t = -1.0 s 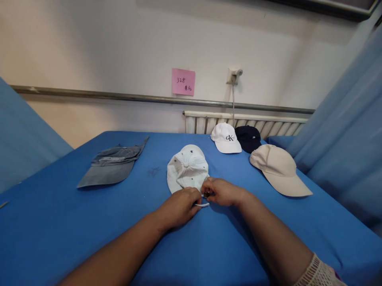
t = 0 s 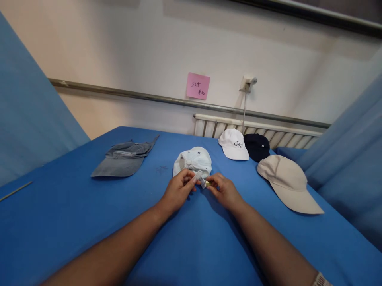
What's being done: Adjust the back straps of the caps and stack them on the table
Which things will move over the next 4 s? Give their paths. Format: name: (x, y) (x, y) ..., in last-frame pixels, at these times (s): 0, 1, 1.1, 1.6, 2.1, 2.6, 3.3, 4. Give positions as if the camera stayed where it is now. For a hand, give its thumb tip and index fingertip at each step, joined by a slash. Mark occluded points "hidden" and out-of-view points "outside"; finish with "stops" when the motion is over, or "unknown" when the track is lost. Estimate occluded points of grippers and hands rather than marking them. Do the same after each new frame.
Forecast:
left hand: (198, 179)/(195, 179) (200, 186)/(198, 189) (201, 187)/(199, 191) (203, 192)/(200, 196) stops
right hand: (209, 187)/(205, 182) (210, 192)/(208, 187) (209, 192)/(207, 187) (206, 193)/(206, 187) (207, 194)/(205, 189) (206, 195)/(204, 191) stops

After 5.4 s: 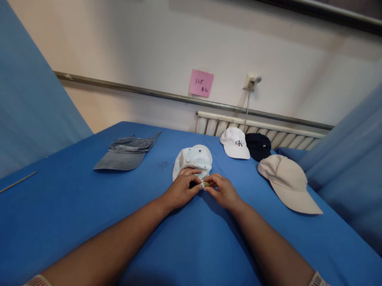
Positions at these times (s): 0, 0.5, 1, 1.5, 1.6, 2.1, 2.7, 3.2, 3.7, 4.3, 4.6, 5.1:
left hand: (202, 186)/(203, 187) (198, 178)/(199, 181) (202, 181)/(199, 184) (201, 185)/(199, 187) (201, 185)/(198, 187) (203, 189)/(200, 192) (203, 190)/(200, 194) (204, 189)/(204, 189) stops

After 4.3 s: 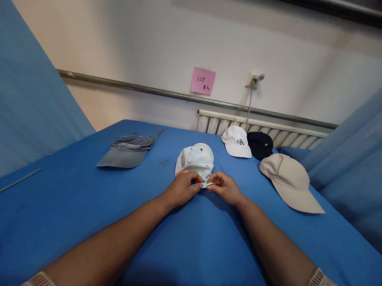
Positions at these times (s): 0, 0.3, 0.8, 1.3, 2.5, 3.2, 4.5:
left hand: (202, 186)/(203, 187) (204, 185)/(202, 188) (205, 185)/(203, 188) (207, 192)/(206, 186) (200, 183)/(201, 182) (198, 172)/(198, 170) (201, 183)/(202, 181)
right hand: (207, 188)/(210, 182) (207, 189)/(211, 183) (206, 187)/(209, 182) (206, 183)/(210, 182) (216, 172)/(218, 176) (206, 175)/(214, 171) (207, 175)/(207, 181)

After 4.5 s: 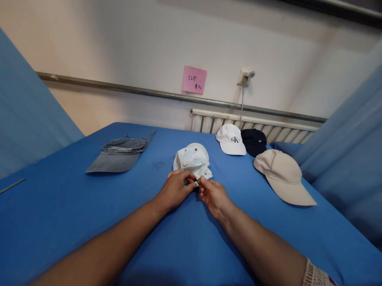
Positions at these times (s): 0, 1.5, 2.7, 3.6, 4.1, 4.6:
left hand: (196, 184)/(196, 182) (199, 183)/(202, 182) (197, 183)/(198, 173) (198, 183)/(198, 179) (198, 184)/(201, 183) (199, 182)/(198, 180)

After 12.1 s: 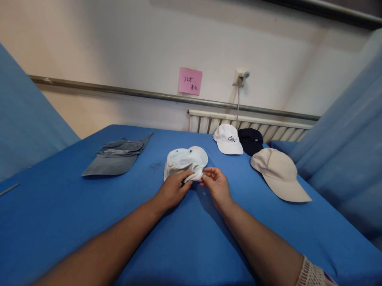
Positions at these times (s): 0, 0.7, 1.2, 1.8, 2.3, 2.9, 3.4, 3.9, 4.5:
pale blue baseball cap: (186, 164) (186, 167) (188, 169) (187, 169) (188, 169) (187, 165) (189, 163) (196, 169) (194, 172)
left hand: (194, 181)/(198, 176) (196, 187)/(195, 175) (195, 184)/(196, 183) (190, 184)/(191, 185) (193, 185)/(192, 185) (186, 185)/(193, 182) (186, 180)/(191, 181) (187, 174)/(184, 172) (187, 172)/(186, 175)
right hand: (201, 175)/(205, 171) (199, 178)/(196, 177) (199, 177)/(201, 183) (197, 181)/(196, 181) (196, 186)/(193, 182) (205, 180)/(205, 179) (202, 173)/(200, 177) (210, 173)/(208, 168) (206, 175)/(207, 167)

